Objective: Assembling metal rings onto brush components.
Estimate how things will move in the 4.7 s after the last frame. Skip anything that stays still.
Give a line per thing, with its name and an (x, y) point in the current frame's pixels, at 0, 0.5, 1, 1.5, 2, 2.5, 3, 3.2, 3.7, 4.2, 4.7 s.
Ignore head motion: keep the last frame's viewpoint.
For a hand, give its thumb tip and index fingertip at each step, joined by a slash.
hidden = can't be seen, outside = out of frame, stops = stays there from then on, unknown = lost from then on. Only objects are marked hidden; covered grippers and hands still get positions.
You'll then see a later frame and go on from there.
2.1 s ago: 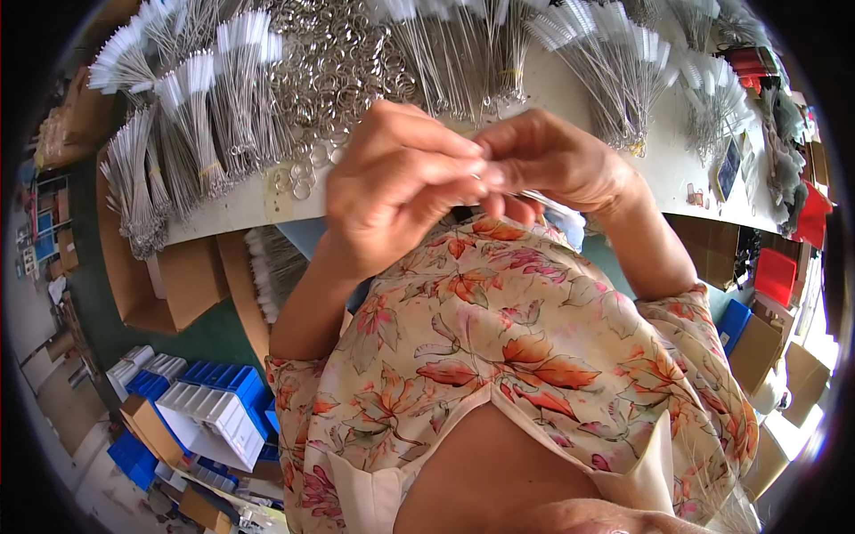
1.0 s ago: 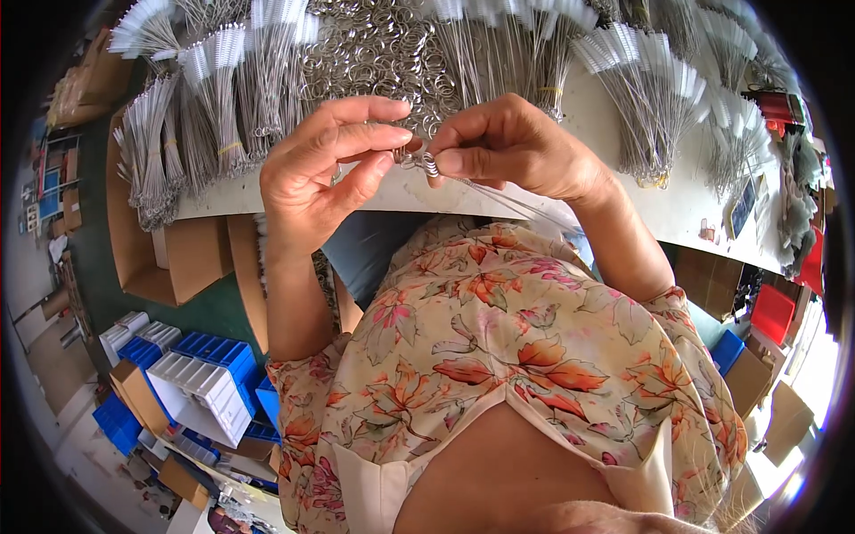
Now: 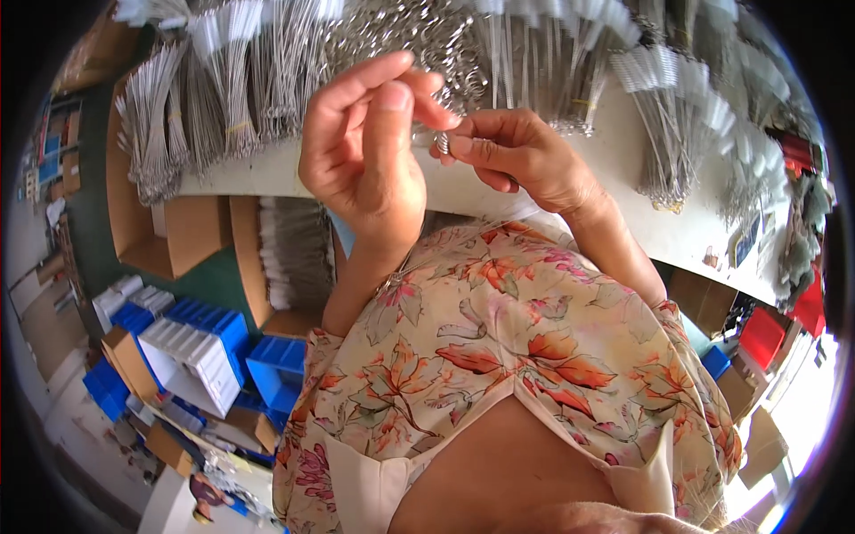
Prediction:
bunch of white-tipped wire brushes: (474, 167) (395, 281) (421, 204) (422, 159) (432, 121) (426, 147) (468, 82) (452, 60) (406, 47) (313, 34) (193, 195)
metal split ring: (390, 144) (351, 156) (312, 172) (355, 135) (406, 108) (399, 67) (416, 5) (417, 11) outside hidden hidden
left hand: (386, 92)/(392, 55) (245, 114)/(266, 60) (301, 223)/(269, 134) (339, 154)/(315, 101) (398, 133)/(354, 58) (348, 83)/outside outside outside outside unknown
right hand: (455, 144)/(445, 158) (407, 278)/(411, 273) (408, 169)/(408, 190) (445, 161)/(443, 174) (460, 89)/(430, 99) (444, 111)/(427, 89) (483, 36)/(465, 44) (476, 24)/(461, 27) outside unknown

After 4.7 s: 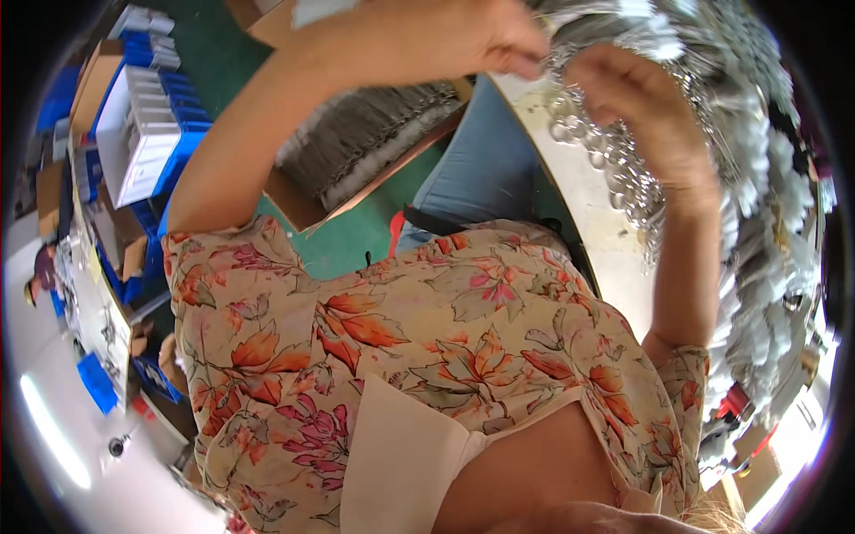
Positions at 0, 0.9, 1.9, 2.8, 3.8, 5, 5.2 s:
bunch of white-tipped wire brushes: hidden hidden hidden (726, 9) (660, 55) (687, 256) (686, 247)
left hand: (525, 74)/(527, 66) (405, 151)/(410, 144) outside (730, 15)/(722, 13) (668, 54)/(664, 69) (688, 250)/(714, 261) (705, 253)/(757, 187)
right hand: (578, 67)/(569, 81) (561, 151)/(562, 148) (743, 167)/(742, 174) (755, 231)/(756, 235) (781, 291)/(782, 293) (735, 234)/(730, 222) (705, 241)/(692, 235)

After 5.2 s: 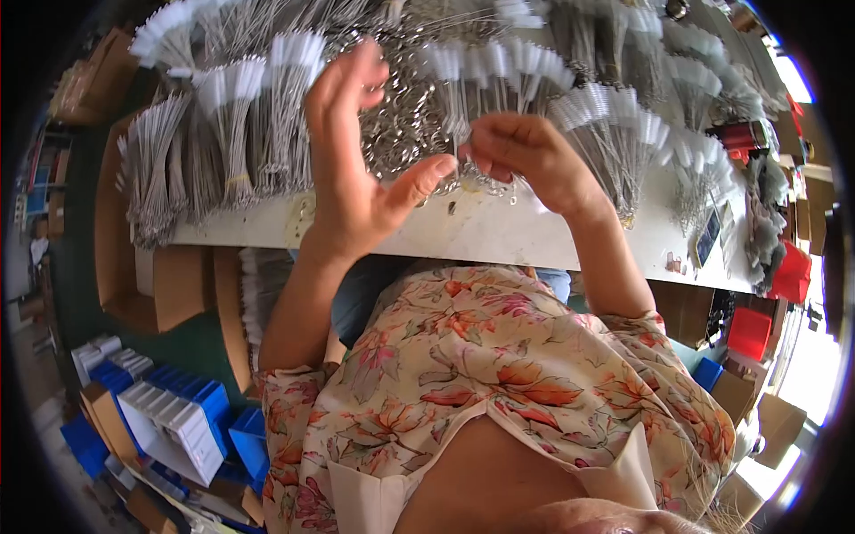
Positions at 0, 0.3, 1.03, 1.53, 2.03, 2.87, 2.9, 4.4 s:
bunch of white-tipped wire brushes: (470, 167) (472, 219) (529, 174) (465, 135) (525, 139) (468, 181) (471, 188) (479, 211)
metal split ring: hidden hidden (354, 100) (395, 109) (383, 143) hidden hidden (404, 228)
left hand: (459, 169)/(391, 60) (463, 233)/(459, 182) (360, 100)/(353, 97) (405, 93)/(410, 96) (399, 146)/(411, 102) (322, 94)/(318, 81) (308, 83)/(303, 80) (175, 168)/(174, 177)
right hand: (478, 137)/(464, 150) (465, 201)/(463, 213) (491, 162)/(483, 163) (440, 116)/(432, 120) (429, 172)/(425, 157) (410, 183)/(405, 177) (413, 195)/(408, 187) (590, 138)/(594, 134)

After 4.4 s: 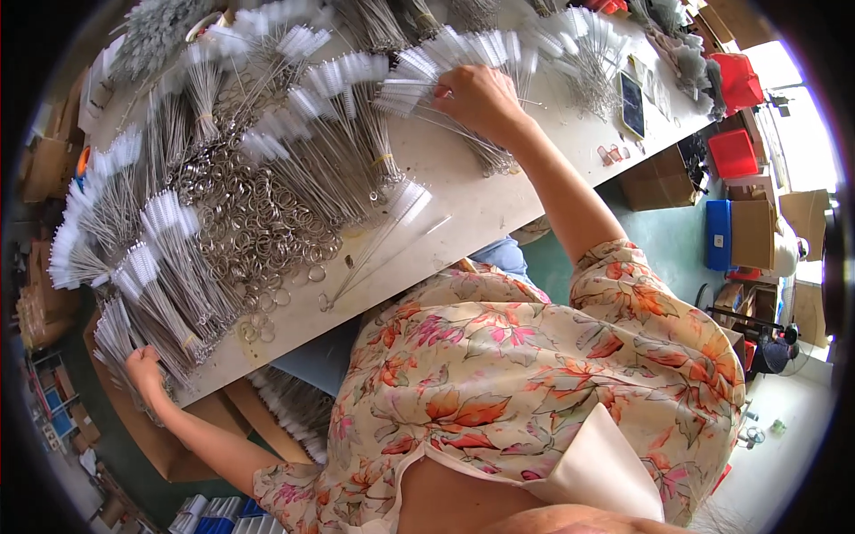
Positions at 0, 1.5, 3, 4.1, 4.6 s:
bunch of white-tipped wire brushes: (381, 244) (381, 244) (381, 244) (336, 273) (330, 269)
metal split ring: (325, 302) (325, 302) (324, 304) (291, 294) (280, 283)
small bunch of thin wire brushes: hidden (376, 72) (548, 183) (354, 275) (328, 279)
left hand: (148, 345)/(153, 352) (277, 188)/(270, 154) (318, 298)/(304, 291) (283, 312)/(281, 289) (283, 301)/(259, 274)
right hand: (440, 104)/(445, 96) (386, 16)/(361, 34) (494, 214)/(498, 213) (318, 276)/(320, 282) (301, 270)/(304, 274)

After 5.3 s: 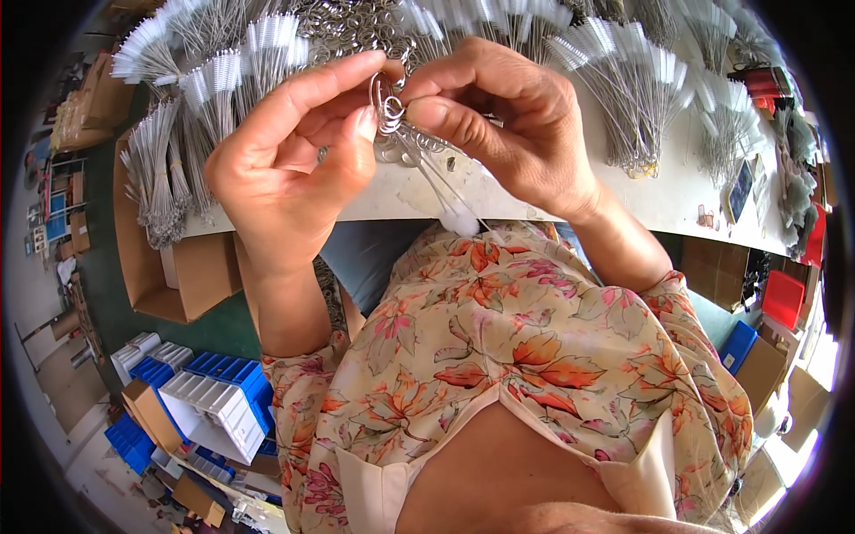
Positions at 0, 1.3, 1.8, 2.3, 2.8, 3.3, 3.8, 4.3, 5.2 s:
bunch of white-tipped wire brushes: (427, 174) (386, 103) (356, 104) (270, 122) (163, 349) (272, 326) (299, 235) hidden hidden
metal split ring: (378, 100) (348, 50) (322, 56) (230, 53) hidden hidden hidden hidden hidden
small bunch of thin wire brushes: (448, 180) (390, 102) (375, 104) (302, 105) (175, 306) (273, 325) (299, 236) hidden hidden
left hand: (370, 115)/(371, 57) (334, 54)/(343, 44) (297, 67)/(329, 49) (184, 56)/(212, 43) (96, 318)/(108, 300) (274, 293)/(274, 290) (318, 210)/(316, 202) (188, 255)/(185, 247) (213, 0)/(213, 6)
right hand: (421, 108)/(413, 107) (390, 54)/(374, 58) (359, 63)/(354, 73) (300, 80)/(295, 60) (332, 215)/(330, 212) (324, 235)/(319, 234) (337, 243)/(330, 246) (345, 214)/(339, 214) outside

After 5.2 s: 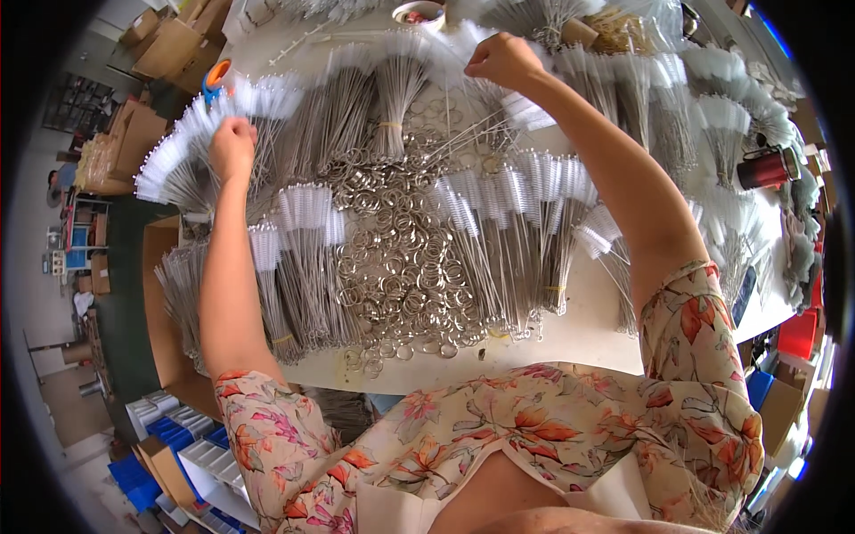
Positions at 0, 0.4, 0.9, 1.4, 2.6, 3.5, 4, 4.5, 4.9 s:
bunch of white-tipped wire brushes: hidden hidden (317, 86) (264, 85) (524, 340) (620, 327) (517, 331) (495, 369) (481, 384)
metal split ring: hidden hidden hidden hidden hidden hidden (397, 279) (419, 375) (406, 387)
left hand: (245, 119)/(246, 123) (326, 109)/(312, 113) (322, 100)/(313, 104) (265, 92)/(272, 79) (528, 331)/(542, 325) (395, 265)/(410, 255) (384, 287)/(398, 278) (410, 374)/(410, 358) (404, 392)/(397, 374)
right hand: (467, 72)/(474, 64) (572, 4)/(561, 7) (568, 104)/(571, 98) (688, 92)/(691, 90) (548, 263)/(528, 261) (563, 337)/(568, 337) (479, 328)/(471, 320) (444, 384)/(434, 392) (434, 402)/(426, 405)

